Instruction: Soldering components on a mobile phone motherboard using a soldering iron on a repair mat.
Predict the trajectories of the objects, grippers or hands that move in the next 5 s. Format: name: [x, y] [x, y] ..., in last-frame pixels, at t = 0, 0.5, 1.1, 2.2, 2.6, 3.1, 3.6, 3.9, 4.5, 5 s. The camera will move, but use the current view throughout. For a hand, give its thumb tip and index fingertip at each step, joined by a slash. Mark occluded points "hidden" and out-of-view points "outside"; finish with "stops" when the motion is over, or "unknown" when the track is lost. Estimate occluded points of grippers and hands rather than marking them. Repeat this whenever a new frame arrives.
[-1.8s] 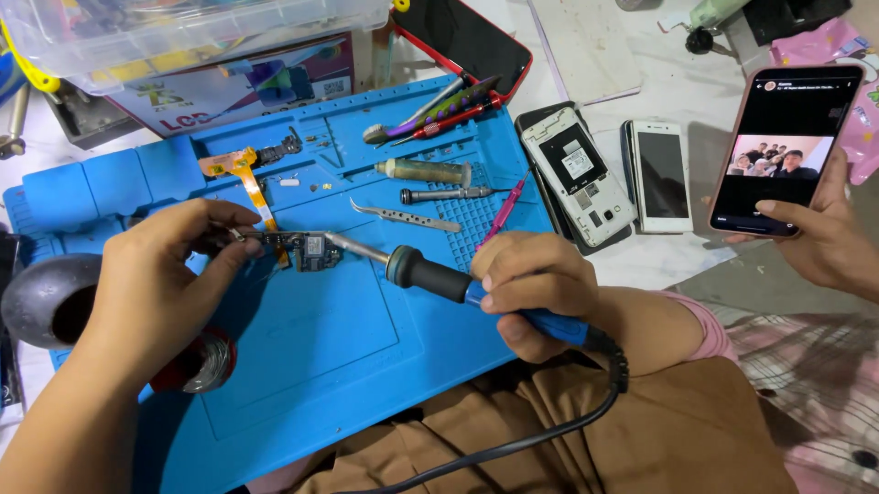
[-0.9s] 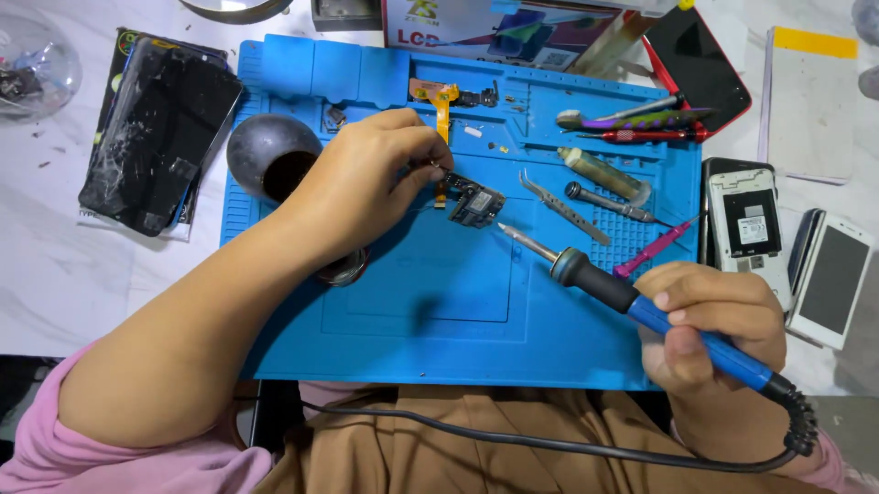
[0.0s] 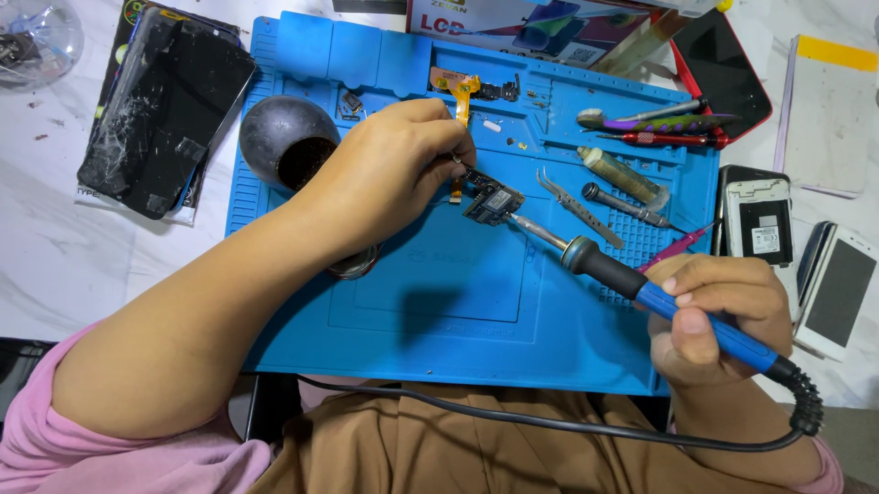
right hand: [688, 305]/[682, 301] [691, 303]/[683, 300] [692, 304]/[686, 299] [687, 300]/[681, 298] [698, 304]/[692, 300] [703, 291]/[695, 289] [702, 295]/[695, 293] [708, 299]/[699, 296] [702, 294]/[693, 295] [699, 295]/[694, 292]

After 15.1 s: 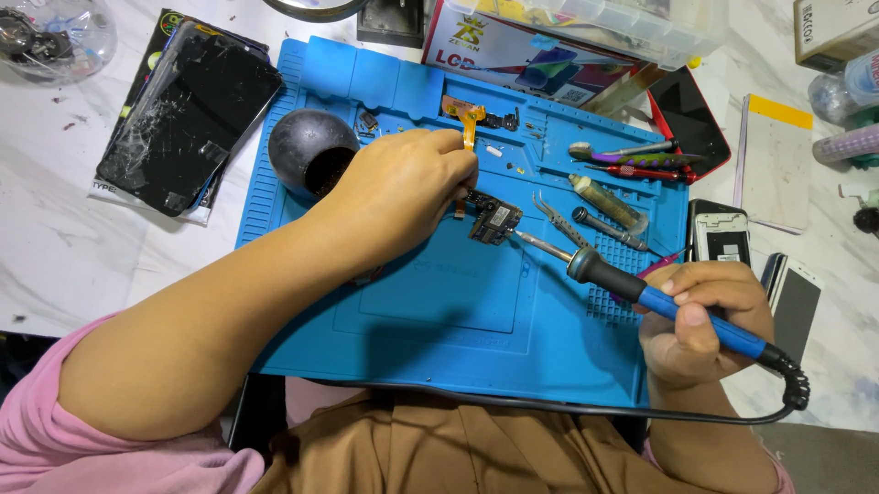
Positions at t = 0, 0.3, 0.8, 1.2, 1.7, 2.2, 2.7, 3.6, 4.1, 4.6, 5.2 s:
blue and black soldering iron: [641, 291] [640, 291] [635, 294] [628, 291] [621, 289] stops
left hand: [457, 185]/[452, 188] [456, 186]/[451, 188] [458, 212]/[438, 192] stops
right hand: [685, 305]/[677, 298] [685, 306]/[677, 298] [677, 303]/[673, 299] [670, 299]/[667, 296] [663, 297]/[659, 295] stops

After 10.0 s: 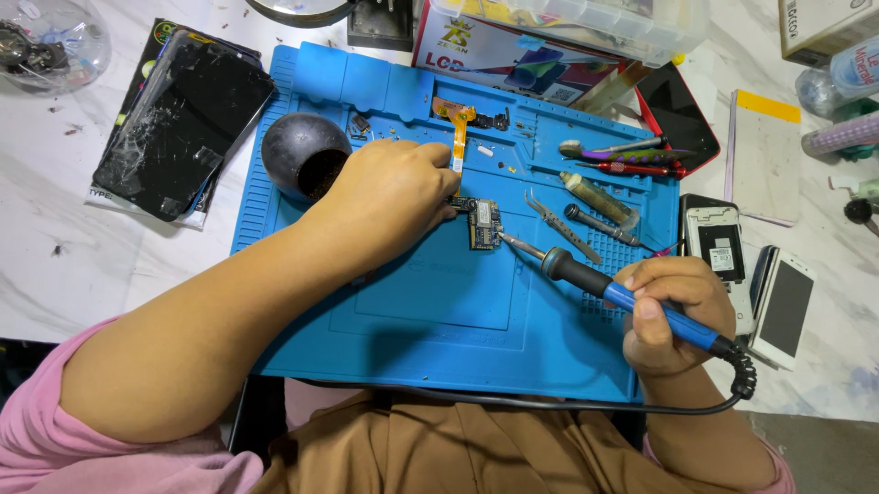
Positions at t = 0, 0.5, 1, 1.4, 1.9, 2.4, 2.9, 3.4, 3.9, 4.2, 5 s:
blue and black soldering iron: [608, 290] [607, 289] [606, 290] [606, 290] [653, 281] [641, 293] [643, 303] [631, 297] stops
left hand: [449, 214]/[433, 198] [448, 214]/[433, 198] [448, 214]/[432, 198] [449, 213]/[433, 199] [452, 214]/[445, 196] [460, 218]/[452, 205] [462, 210]/[452, 204] [458, 211]/[447, 204] stops
right hand: [646, 292]/[644, 293] [645, 294]/[641, 293] [644, 294]/[639, 295] [645, 294]/[643, 295] [682, 319]/[685, 308] [671, 332]/[672, 317] [692, 315]/[678, 310] [677, 307]/[667, 300] stops

